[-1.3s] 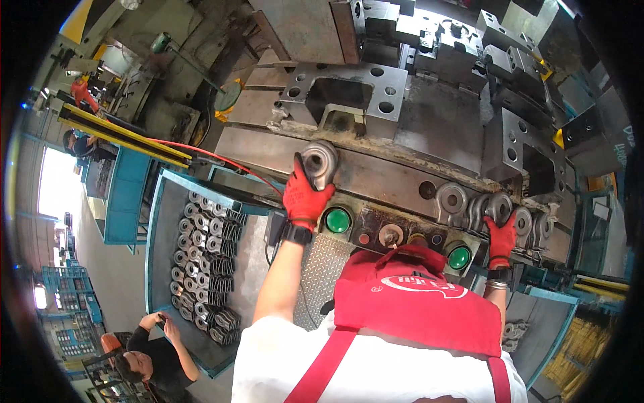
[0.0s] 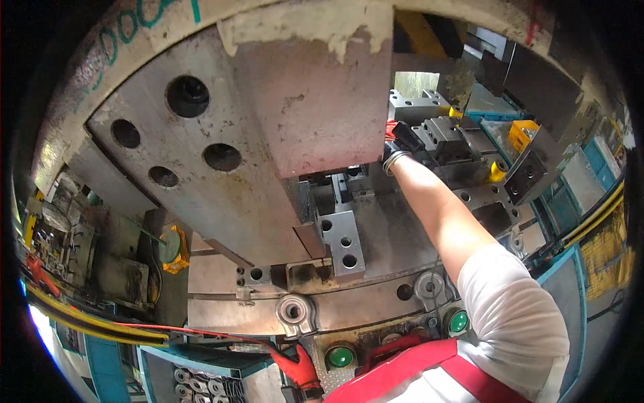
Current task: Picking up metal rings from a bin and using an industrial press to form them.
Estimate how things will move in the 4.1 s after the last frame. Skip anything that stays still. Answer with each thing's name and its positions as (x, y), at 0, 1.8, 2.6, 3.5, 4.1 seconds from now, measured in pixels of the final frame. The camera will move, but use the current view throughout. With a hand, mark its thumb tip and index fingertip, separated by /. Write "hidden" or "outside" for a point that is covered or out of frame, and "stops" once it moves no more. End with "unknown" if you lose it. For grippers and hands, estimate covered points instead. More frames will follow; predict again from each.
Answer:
left hand: (298, 350)/(270, 347) (328, 352)/(306, 348) (326, 352)/(307, 348) (406, 189)/(374, 163) (387, 134)/(349, 117)
right hand: (360, 130)/(369, 129) (445, 324)/(467, 306) (445, 323)/(465, 306) (444, 324)/(464, 306) (453, 328)/(466, 317)

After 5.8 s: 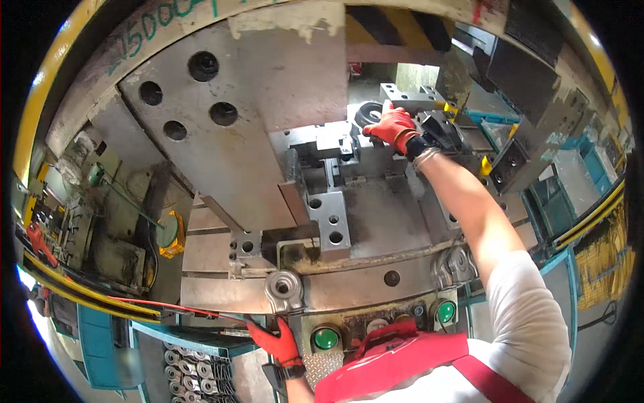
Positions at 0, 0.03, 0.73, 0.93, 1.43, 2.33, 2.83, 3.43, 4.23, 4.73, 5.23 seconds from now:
stamped metal ring: (370, 116) (368, 115) (377, 126) (367, 120) (367, 120) (367, 120) (367, 120) (367, 120) (357, 100) (370, 290) (282, 284)
left hand: (279, 321)/(247, 319) (279, 324)/(249, 322) (277, 330)/(252, 333) (273, 336)/(252, 339) (316, 340)/(292, 339) (305, 330)/(287, 326) (326, 326)/(298, 332) (399, 199)/(377, 168) (377, 116)/(336, 97) (386, 318)/(340, 283) (303, 296)/(259, 281)
right hand: (365, 132)/(393, 103) (363, 130)/(391, 102) (350, 129)/(364, 117) (340, 139)/(376, 117) (454, 299)/(472, 288) (431, 315)/(442, 303) (438, 298)/(446, 285) (436, 313)/(451, 300) (472, 308)/(479, 304) (494, 246)/(505, 224) (507, 243)/(520, 226)

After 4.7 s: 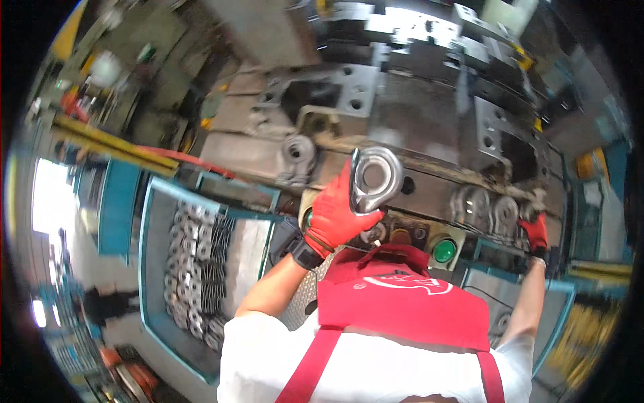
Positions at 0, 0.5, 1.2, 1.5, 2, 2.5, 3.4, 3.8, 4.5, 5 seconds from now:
stamped metal ring: (375, 175) (299, 152) stops
stamped metal ring: (529, 215) (538, 220) (459, 63) (432, 20) (432, 22) stops
left hand: (380, 214)/(348, 156) (315, 170)/(278, 143) (272, 183)/(243, 175) (273, 218)/(252, 212) (282, 219)/(265, 216) (286, 219)/(277, 217) (314, 224)/(296, 215) (316, 222)/(300, 214) (350, 197)/(331, 176) (449, 39)/(416, 13)
right hand: (520, 221)/(538, 207) (533, 227)/(551, 220) (449, 92)/(486, 63) (420, 29)/(458, 25) (414, 30)/(434, 27) (394, 135)/(427, 100) (431, 255)/(459, 252) (431, 254)/(458, 251) (432, 254)/(459, 251) (435, 261)/(449, 259)

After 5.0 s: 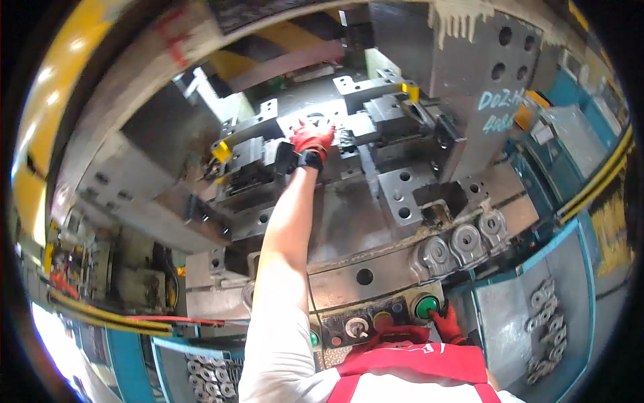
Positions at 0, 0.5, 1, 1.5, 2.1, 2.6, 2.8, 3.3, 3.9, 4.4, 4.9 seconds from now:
stamped metal ring: (315, 122) (303, 106) (331, 293) (307, 287) stops
stamped metal ring: (435, 253) (435, 253) (434, 249) (433, 248) (385, 229) (311, 121) (315, 118) hidden hidden (314, 121) (314, 121)
left hand: (334, 126)/(298, 118) (318, 115)/(280, 107) (346, 310)/(308, 284) (326, 298)/(290, 285) (303, 322)/(272, 315) (267, 349)/(249, 346) (273, 346)/(257, 344) (277, 349)/(260, 348) (279, 349)/(265, 349) (278, 343)/(266, 341) (313, 338)/(290, 340)
right hand: (429, 313)/(443, 301) (455, 304)/(467, 297) (426, 268)/(449, 245) (428, 258)/(453, 234) (389, 262)/(406, 206) (307, 135)/(326, 117) (308, 128)/(326, 124) (306, 134)/(325, 115) (310, 135)/(330, 112) (289, 141)/(316, 120) (439, 293)/(459, 278)

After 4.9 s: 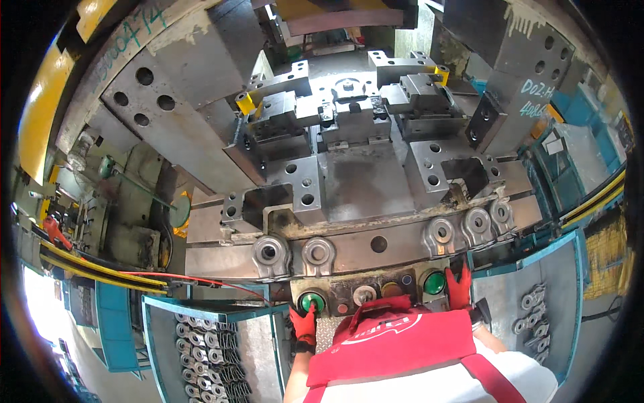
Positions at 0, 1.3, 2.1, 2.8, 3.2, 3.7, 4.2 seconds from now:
stamped metal ring: (347, 87) hidden (348, 87) (348, 82) (333, 258) (314, 250) (316, 251)
left hand: (314, 306)/(289, 307) (309, 302)/(288, 302) (366, 99)/(331, 86) (370, 105)/(321, 80) (350, 275)/(306, 250) (332, 264)/(295, 247) (303, 288)/(273, 276)
right hand: (445, 272)/(465, 260) (427, 287)/(450, 271) (430, 292)/(448, 280) (438, 297)/(446, 288) (443, 292)/(443, 285) (439, 251)/(460, 232) (426, 251)/(456, 223)

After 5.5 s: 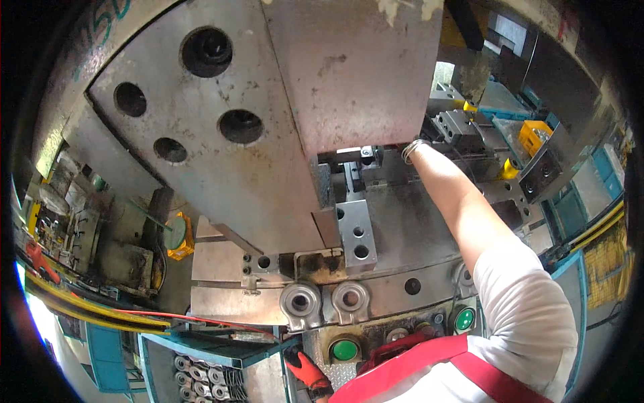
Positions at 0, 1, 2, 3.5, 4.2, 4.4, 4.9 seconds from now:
stamped metal ring: hidden (373, 116) hidden (392, 109) (346, 298) (343, 295) (351, 299)
left hand: (298, 354)/(286, 355) (339, 348)/(307, 345) (337, 346)/(308, 342) (421, 137)/(372, 104) (364, 312)/(322, 297) (360, 309)/(320, 295) (348, 341)/(317, 330)
right hand: (371, 129)/(381, 123) (449, 321)/(470, 306) (448, 320)/(472, 303) (460, 321)/(472, 308) (474, 288)/(482, 273) (452, 289)/(475, 262) (456, 299)/(481, 261)

